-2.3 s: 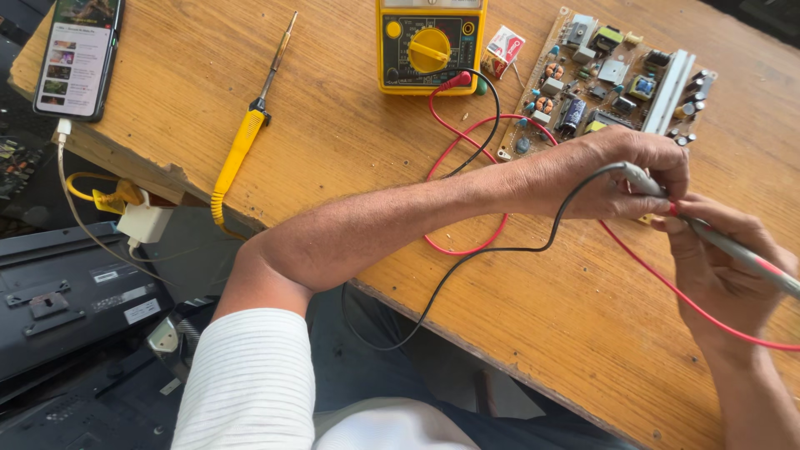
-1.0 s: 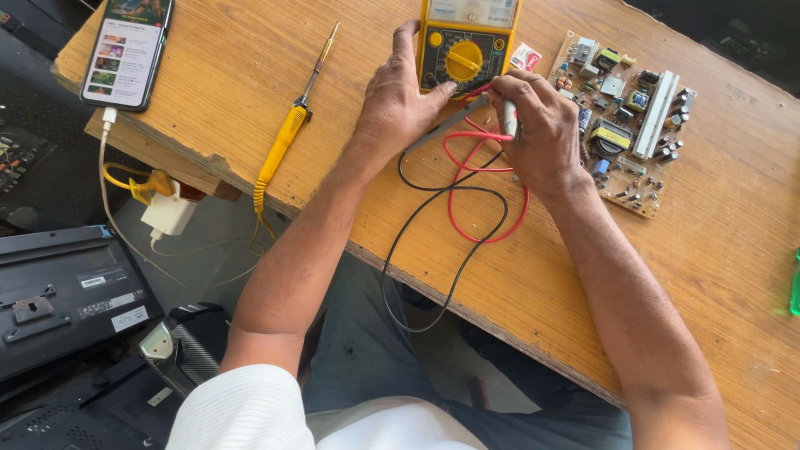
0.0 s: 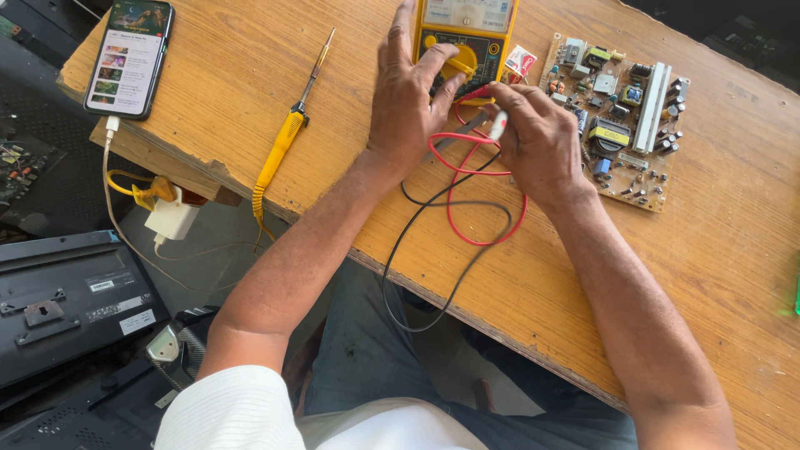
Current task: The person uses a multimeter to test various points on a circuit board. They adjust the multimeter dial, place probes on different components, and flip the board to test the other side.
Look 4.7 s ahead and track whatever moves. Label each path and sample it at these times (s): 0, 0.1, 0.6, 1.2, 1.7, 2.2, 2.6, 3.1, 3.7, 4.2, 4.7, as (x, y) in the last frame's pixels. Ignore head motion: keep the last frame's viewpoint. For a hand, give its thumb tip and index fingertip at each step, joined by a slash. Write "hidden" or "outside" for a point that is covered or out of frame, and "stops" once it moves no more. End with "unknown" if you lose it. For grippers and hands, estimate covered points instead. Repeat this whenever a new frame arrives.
grey test probe with red tip and lead: (499, 124) (515, 118) (593, 103) (585, 100) (586, 100) (575, 99) stops
grey test probe with black lead: (465, 129) (469, 132) (486, 97) (488, 105) (488, 131) (484, 134) stops
left hand: (465, 67)/(455, 41) (478, 82)/(469, 70) (504, 104)/(500, 76) (505, 98)/(495, 77) (473, 66)/(443, 58) (483, 52)/(441, 57) (482, 56)/(444, 54) (446, 19)/(428, 11) (448, 34)/(430, 26) stops
right hand: (492, 111)/(490, 83) (506, 104)/(502, 77) (551, 73)/(550, 51) (545, 75)/(535, 59) (541, 72)/(536, 59) (525, 72)/(521, 59) (523, 71)/(516, 59) (524, 73)/(516, 63) stops

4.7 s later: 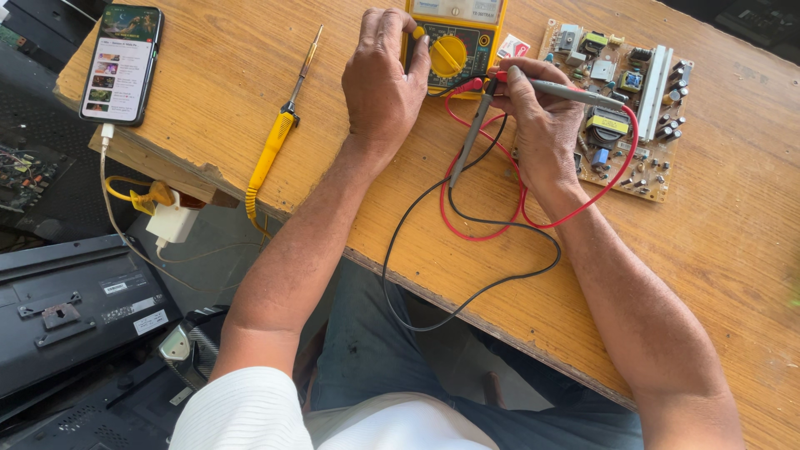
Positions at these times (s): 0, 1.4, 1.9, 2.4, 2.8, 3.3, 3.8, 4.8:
grey test probe with red tip and lead: (562, 91) (653, 70) outside outside (787, 207) (716, 221) (663, 247) (632, 211)
grey test probe with black lead: (472, 130) (522, 105) (530, 87) (540, 64) (564, 266) (611, 126) (609, 114) (601, 88)
brown power supply circuit board: (610, 111) (610, 111) (610, 111) (610, 111) (610, 111) (610, 111) (759, 44) (688, 63)
left hand: (431, 26)/(413, 19) (511, 79)/(543, 36) (601, 81)/(638, 53) (599, 109)/(597, 125) (582, 286)/(634, 276) (645, 129)/(657, 116) (632, 130)/(637, 127) (625, 109)/(629, 110)
right hand: (512, 65)/(503, 58) (600, 37)/(593, 39) outside/(797, 122) unknown

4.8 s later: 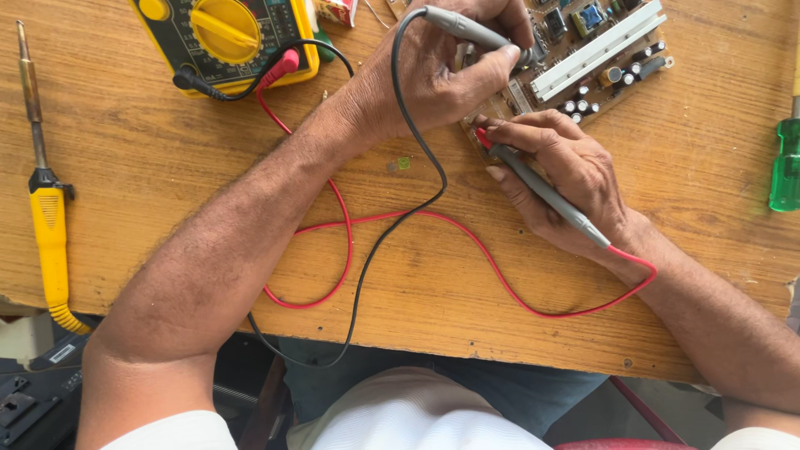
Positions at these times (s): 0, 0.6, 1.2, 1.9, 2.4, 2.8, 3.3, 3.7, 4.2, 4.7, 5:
grey test probe with red tip and lead: (544, 190) (560, 216) (572, 191) (558, 208) (548, 214) (548, 208) stops
grey test probe with black lead: (470, 30) (486, 96) (435, 111) (441, 111) (442, 99) (445, 89) (443, 89) (432, 89) (427, 84) (438, 84) (441, 75)
brown power supply circuit board: (550, 31) (555, 48) (537, 85) stops
left hand: (508, 54)/(514, 54) (511, 114)/(515, 90) (467, 150)/(457, 134) (467, 154)/(450, 145) (467, 145)/(462, 136) (470, 137)/(453, 133) (472, 138)/(453, 134) (467, 139)/(454, 135) (463, 134)/(453, 131) (470, 130)/(444, 130) (470, 124)/(442, 121)
right hand: (497, 165)/(501, 132) (516, 176)/(526, 155) (520, 166)/(533, 150) (507, 182)/(515, 171) (508, 185)/(507, 174) (505, 179)/(500, 163) (506, 178)/(501, 167) (503, 183)/(506, 170) (499, 184)/(502, 167) (504, 183)/(506, 169) (501, 176)/(499, 165)

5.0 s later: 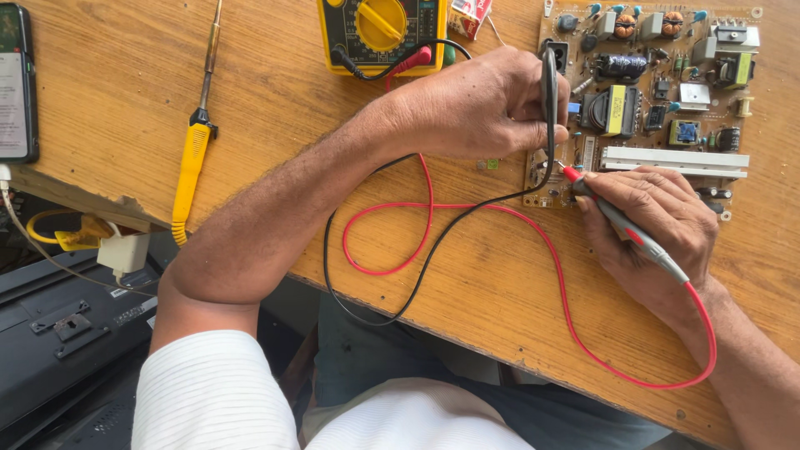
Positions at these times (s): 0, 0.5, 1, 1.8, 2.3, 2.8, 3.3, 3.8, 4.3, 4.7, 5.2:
grey test probe with red tip and lead: (626, 226) (607, 243) (601, 243) (602, 242) (606, 239) (604, 241) (627, 253) (621, 253) stops
grey test probe with black lead: (549, 91) (546, 93) (547, 94) (551, 90) (558, 89) (553, 94) (546, 108) (534, 115) (533, 117) (536, 125) (547, 125)
left hand: (566, 138)/(538, 133) (566, 139)/(554, 132) (572, 141)/(556, 136) (571, 141)/(553, 137) (572, 138)/(558, 126) (576, 143)/(569, 135) (563, 144)/(553, 142) (551, 172)/(549, 165) (545, 173)/(547, 171) (547, 177)/(549, 170) (547, 180)/(554, 170)
right hand: (585, 192)/(587, 179) (571, 208)/(570, 192) (567, 212)/(567, 191) (570, 210)/(569, 189) (571, 208)/(569, 185) (574, 210)/(575, 190) (571, 221)/(578, 208) (568, 219)/(572, 207) (571, 220)/(574, 208) (568, 221)/(570, 211) (576, 218)/(575, 205)

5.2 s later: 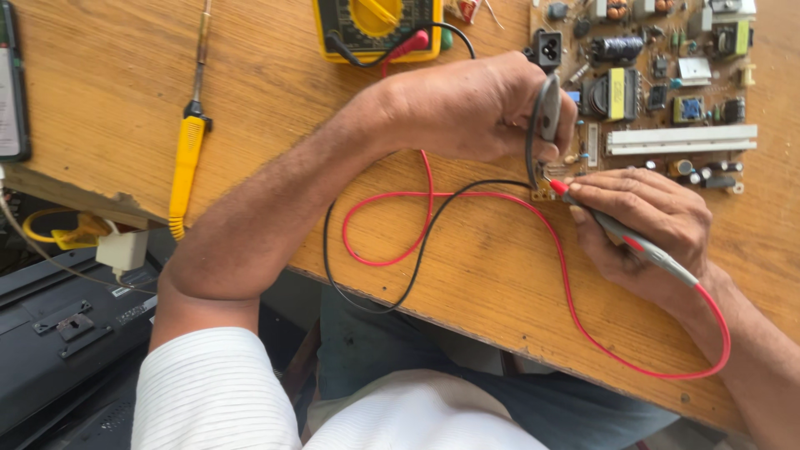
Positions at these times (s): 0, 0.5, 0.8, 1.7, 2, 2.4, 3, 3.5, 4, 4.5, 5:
grey test probe with red tip and lead: (625, 235) (623, 235) (623, 239) (619, 246) (617, 244) (622, 238) (642, 228) (648, 254) (618, 252) (612, 248) (623, 240)
grey test probe with black lead: (550, 110) (554, 115) (547, 106) (534, 111) (520, 121) (525, 118) (535, 127) (529, 122) (527, 116) (527, 117) (534, 118)
brown power supply circuit board: (644, 90) (644, 90) (644, 90) (644, 90) (644, 90) (644, 90) (632, 73) (647, 85) (640, 77) stops
left hand: (550, 165)/(557, 155) (551, 164)/(561, 158) (552, 162)/(557, 159) (545, 168)/(550, 161) (529, 168)/(550, 159) (534, 170)/(553, 157) (541, 178)/(557, 163) (551, 173)/(565, 157) (550, 165)/(564, 151) stops
right hand: (579, 203)/(579, 190) (574, 201)/(574, 187) (572, 203)/(574, 192) (569, 209)/(565, 198) (568, 212)/(562, 195) (570, 207)/(565, 194) (585, 196)/(583, 186) (600, 211)/(602, 203) (579, 209)/(582, 194) (575, 206)/(577, 190) (584, 196)/(580, 181)

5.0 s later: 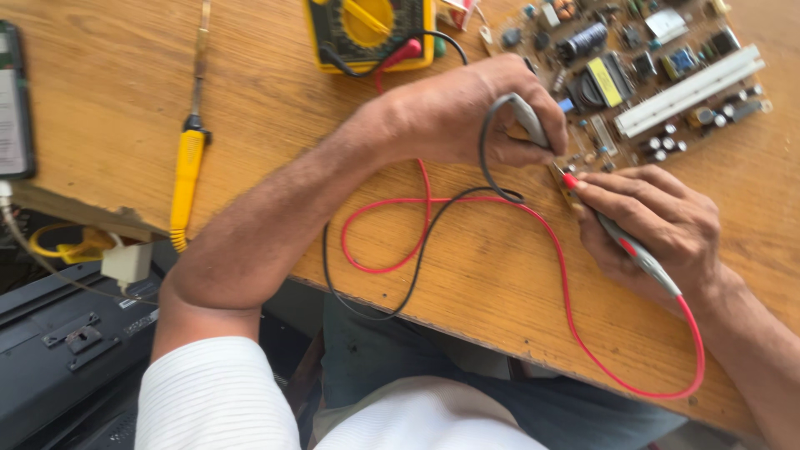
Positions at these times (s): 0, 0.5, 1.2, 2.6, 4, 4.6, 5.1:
grey test probe with red tip and lead: (622, 241) (623, 237) (623, 239) (645, 193) (638, 181) (642, 181) (663, 186)
grey test probe with black lead: (530, 122) (533, 122) (530, 123) (531, 143) (521, 150) (518, 142) (527, 124)
left hand: (547, 165)/(560, 150) (549, 169)/(563, 152) (548, 165)/(562, 148) (550, 180)/(568, 174) (546, 184)/(576, 168) (539, 179)/(564, 164) (539, 166)/(558, 151)
right hand: (582, 199)/(577, 183) (581, 200)/(578, 183) (580, 199)/(579, 185) (576, 179)/(590, 171) (593, 169)/(599, 161) (595, 170)/(598, 160) (613, 161)/(617, 150)

